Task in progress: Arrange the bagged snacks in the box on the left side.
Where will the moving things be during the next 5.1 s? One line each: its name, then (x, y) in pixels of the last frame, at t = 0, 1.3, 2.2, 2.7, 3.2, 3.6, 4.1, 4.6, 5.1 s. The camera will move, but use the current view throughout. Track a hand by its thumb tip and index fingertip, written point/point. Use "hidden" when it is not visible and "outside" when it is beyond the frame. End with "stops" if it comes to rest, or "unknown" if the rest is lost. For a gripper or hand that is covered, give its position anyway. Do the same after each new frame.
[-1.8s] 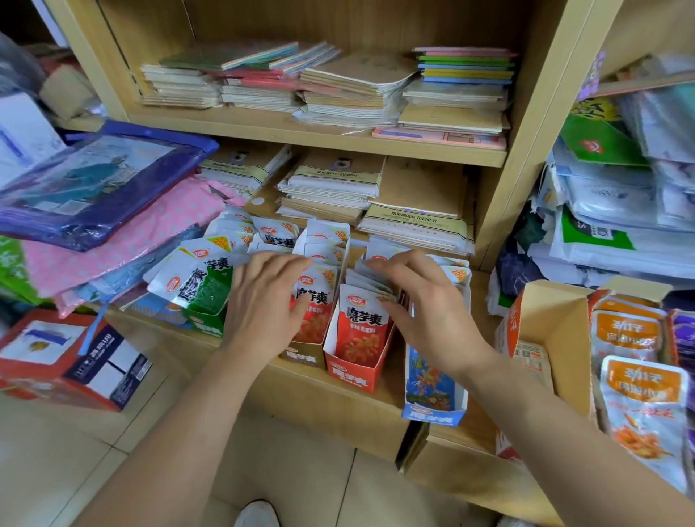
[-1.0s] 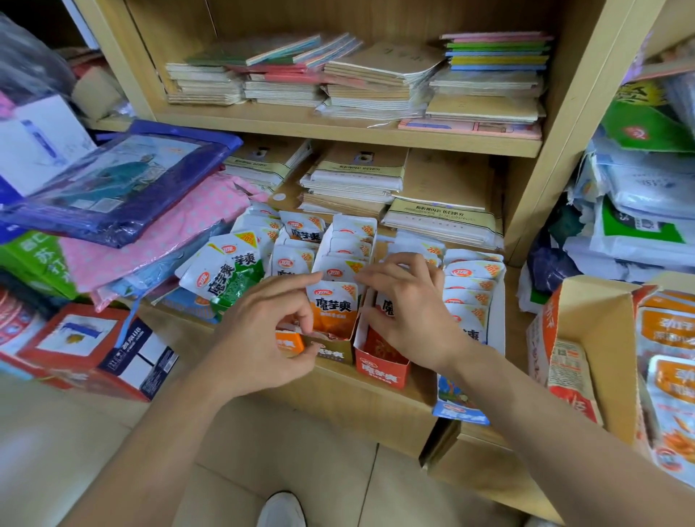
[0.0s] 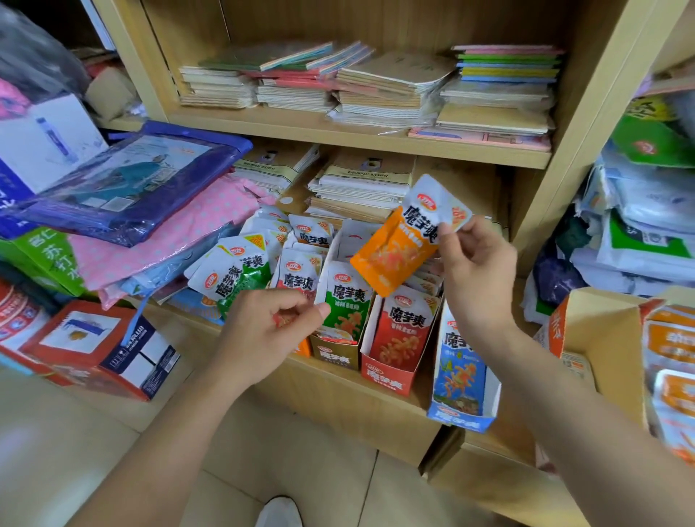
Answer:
orange snack packet: (410, 236) (416, 298) (428, 297) (386, 249) (316, 252) (270, 303) (279, 288) stops
green snack packet: (345, 304) (339, 290) (318, 251) (224, 245) (193, 286) (193, 294) (218, 299) (219, 299) (224, 304)
red snack packet: (296, 283) (296, 283) (296, 283) (296, 283) (296, 283) (296, 283) (296, 283) (274, 275) (270, 242)
left hand: (326, 306)/(320, 324) (315, 248)/(320, 243) (260, 224)/(262, 221) (161, 244)/(161, 241) (142, 267)/(137, 261) (145, 268)/(144, 259) (195, 265)/(194, 255) (195, 267)/(193, 256) (206, 268)/(199, 255)
right hand: (444, 223)/(438, 235) (439, 257)/(437, 268) (446, 256)/(439, 264) (418, 233)/(435, 262) (345, 240)/(342, 246) (285, 269)/(273, 265) (308, 274)/(312, 248) (303, 269)/(297, 275) (321, 203)/(321, 209)

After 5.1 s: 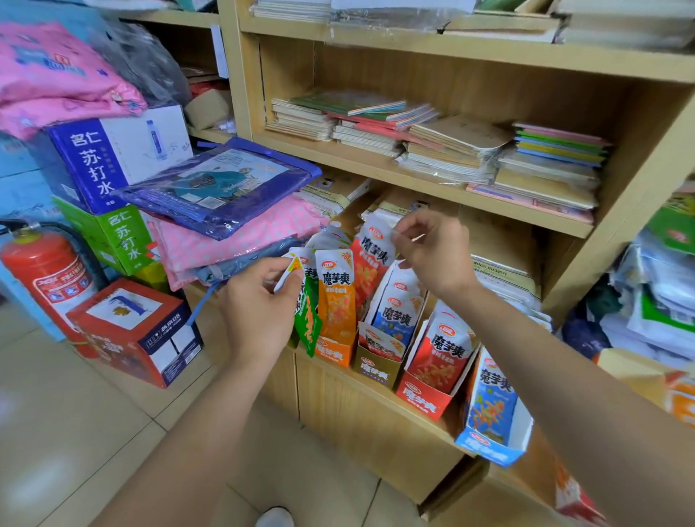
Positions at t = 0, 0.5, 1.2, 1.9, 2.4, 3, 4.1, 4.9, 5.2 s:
green snack packet: (305, 303) (323, 312) (317, 316) (364, 310) (385, 338) (424, 295) (409, 285) (368, 285) (291, 261)
olive-yellow snack packet: hidden hidden hidden hidden (417, 321) (457, 281) (444, 277) (406, 271) (412, 267)
red snack packet: (371, 258) (460, 335) (407, 320) (445, 336) (441, 348) (437, 362) stops
left hand: (297, 270)/(294, 258) (310, 272)/(304, 264) (300, 268)/(299, 268) (341, 267)/(346, 262) (370, 294)/(380, 267) (345, 270)/(329, 240) (357, 303)/(353, 302) (352, 300)/(353, 286) (282, 275)/(278, 275)
right hand: (399, 234)/(398, 238) (495, 295)/(489, 295) (439, 300)/(438, 315) (477, 310)/(480, 319) (412, 351)/(410, 343) (448, 302)/(449, 303) (434, 298)/(434, 296) (396, 296)/(398, 296) (414, 276)/(407, 275)

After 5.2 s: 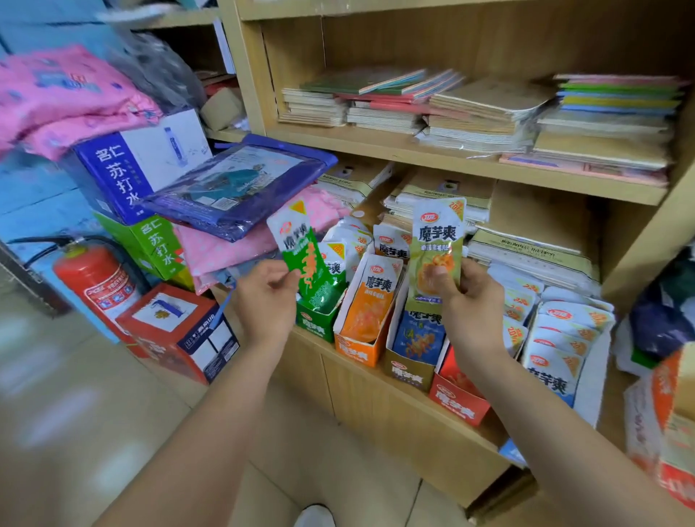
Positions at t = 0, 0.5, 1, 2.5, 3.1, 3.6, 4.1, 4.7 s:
green snack packet: (305, 258) (302, 274) stops
olive-yellow snack packet: (435, 255) (436, 263) (491, 240) (499, 250) (536, 243) (503, 245) (438, 290) (434, 306)
blue snack packet: (419, 334) (419, 334) (419, 334) (419, 334) (419, 334) (395, 333) (391, 350) (394, 330)
left hand: (296, 273)/(292, 274) (367, 291)/(363, 280) (387, 274)/(393, 239) (390, 350)/(398, 353) (417, 307)/(431, 289) (380, 314)/(394, 310) (384, 327)/(394, 322) (377, 295)/(381, 286)
right hand: (439, 265)/(430, 265) (447, 272)/(434, 267) (490, 256)/(490, 258) (479, 272)/(490, 262) (513, 262)/(528, 256) (491, 266)/(493, 256) (453, 292)/(452, 290) (422, 379)/(423, 353)

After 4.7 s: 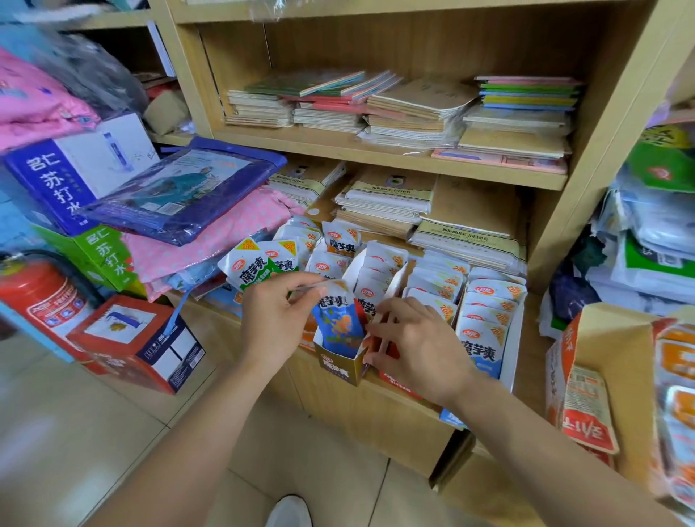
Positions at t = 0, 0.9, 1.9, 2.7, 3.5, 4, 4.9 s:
blue snack packet: (338, 317) (398, 326) (470, 387) stops
red snack packet: hidden hidden (428, 312) (424, 294) (395, 325) (400, 326) (404, 330)
left hand: (320, 286)/(323, 278) (375, 283)/(370, 280) (414, 273)/(412, 272) (367, 260)/(371, 258) (386, 320)/(395, 307) (367, 316)/(378, 299) (338, 319)/(327, 286)
right hand: (367, 360)/(368, 337) (413, 325)/(420, 313) (466, 337)/(474, 306) (442, 306)/(439, 302) (408, 349)/(397, 329) (400, 368)/(384, 331) (372, 319)/(374, 280)

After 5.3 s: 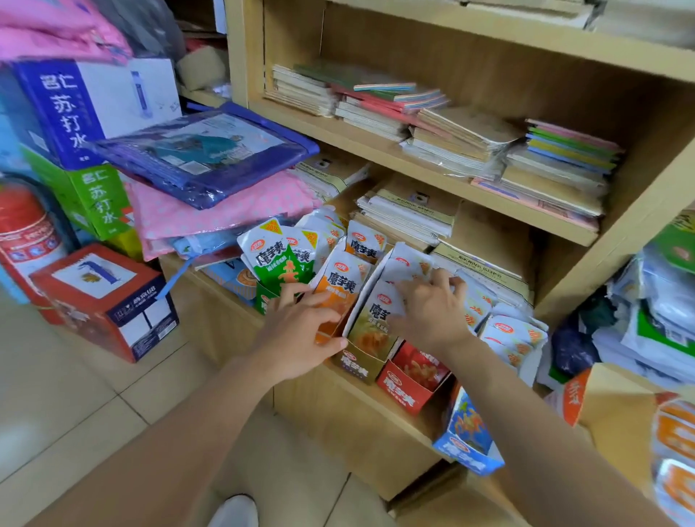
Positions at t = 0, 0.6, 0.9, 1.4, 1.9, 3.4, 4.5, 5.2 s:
orange snack packet: (339, 289) (339, 289) (339, 289) (339, 289) (339, 289) (339, 289) (339, 289) (301, 323)
left hand: (349, 339)/(342, 318) (358, 355)/(369, 324) (358, 363)/(351, 353) (380, 334)/(384, 340) (392, 313)/(407, 266) (390, 286)/(390, 281) (342, 288)/(358, 255) (302, 320)/(308, 315)
right hand: (389, 313)/(397, 296) (417, 356)/(446, 307) (445, 359)/(442, 325) (435, 387)/(423, 375) (438, 372)/(428, 371) (429, 381)/(436, 343) (382, 378)/(376, 332) (375, 355)/(374, 353)

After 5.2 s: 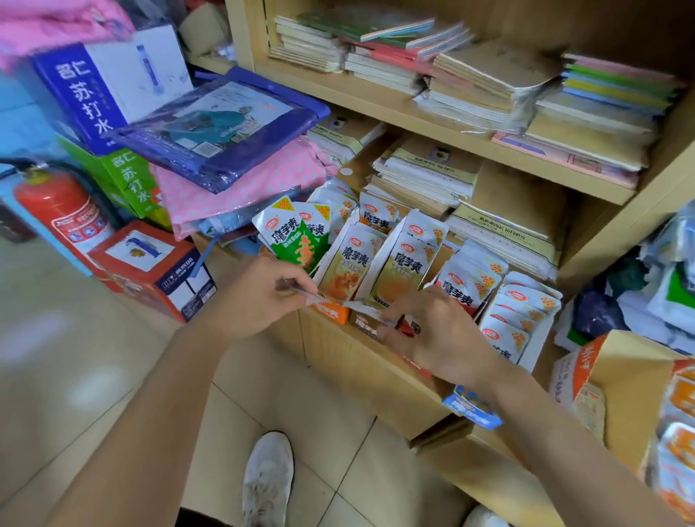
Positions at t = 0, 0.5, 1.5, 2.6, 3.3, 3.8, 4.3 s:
orange snack packet: (315, 298) (312, 262) (380, 184) (424, 215) (440, 217) (379, 208) (345, 256)
left hand: (315, 296)/(319, 292) (300, 233)/(301, 218) (263, 227)/(267, 217) (326, 269)/(335, 258) (318, 254)/(317, 253) (304, 264)/(305, 264) (310, 269)/(322, 249)
right hand: (382, 327)/(382, 325) (325, 254)/(324, 257) (401, 184)/(399, 192) (448, 217)/(441, 229) (465, 219)/(457, 238) (403, 208)/(402, 228) (367, 271)/(347, 265)

